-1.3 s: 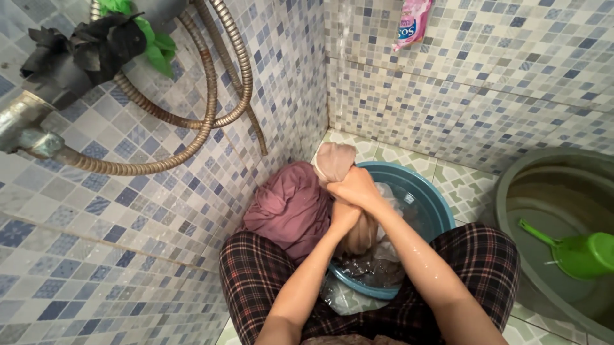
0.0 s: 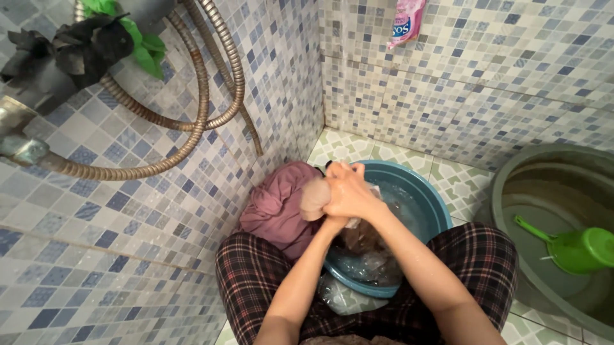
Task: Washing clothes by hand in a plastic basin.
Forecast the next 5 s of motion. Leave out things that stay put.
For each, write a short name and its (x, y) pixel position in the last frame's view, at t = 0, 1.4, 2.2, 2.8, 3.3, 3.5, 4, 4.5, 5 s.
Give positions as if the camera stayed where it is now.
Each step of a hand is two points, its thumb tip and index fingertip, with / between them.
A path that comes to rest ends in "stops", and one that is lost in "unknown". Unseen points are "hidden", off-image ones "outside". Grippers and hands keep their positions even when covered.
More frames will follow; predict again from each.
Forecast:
beige garment with white lining: (342, 213) (338, 199) (329, 190) (331, 190) (343, 188) (345, 190) (327, 197) (356, 191) (345, 204)
left hand: (363, 201)/(367, 199) (326, 182)/(331, 173) (262, 171)/(281, 154) (273, 168)/(287, 156) (256, 169)/(274, 152) (259, 168)/(276, 152) (266, 169)/(281, 155) (257, 169)/(272, 153) (264, 170)/(280, 154)
right hand: (327, 209)/(327, 192) (353, 170)/(343, 145) (394, 156)/(385, 147) (391, 148)/(364, 157) (495, 124)/(490, 129) (511, 119)/(510, 128) (341, 195)/(351, 188) (489, 136)/(485, 135) (459, 149)/(463, 171)

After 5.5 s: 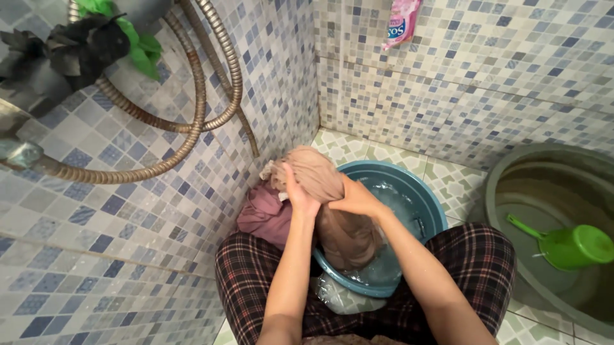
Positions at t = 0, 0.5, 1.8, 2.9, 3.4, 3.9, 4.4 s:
beige garment with white lining: (333, 203) (343, 192) (336, 196) (318, 195) (318, 193) (328, 193) (319, 192)
left hand: (283, 166)/(303, 154) (368, 206)/(370, 191) (346, 195)/(348, 183) (302, 173)/(336, 172) (310, 174)/(328, 166) (336, 192)/(318, 217) (311, 169)/(349, 172)
right hand: (328, 207)/(332, 169) (349, 170)/(342, 160) (323, 182)/(334, 159) (322, 188)/(332, 186) (309, 204)/(319, 206) (366, 143)/(356, 147) (308, 223)/(312, 222)

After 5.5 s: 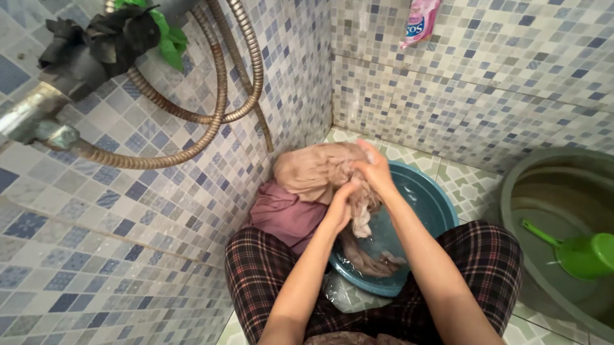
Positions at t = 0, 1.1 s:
beige garment with white lining: (338, 182) (347, 202)
left hand: (354, 183)/(360, 187) (348, 178)/(348, 173)
right hand: (351, 166)/(353, 145) (328, 179)/(341, 141)

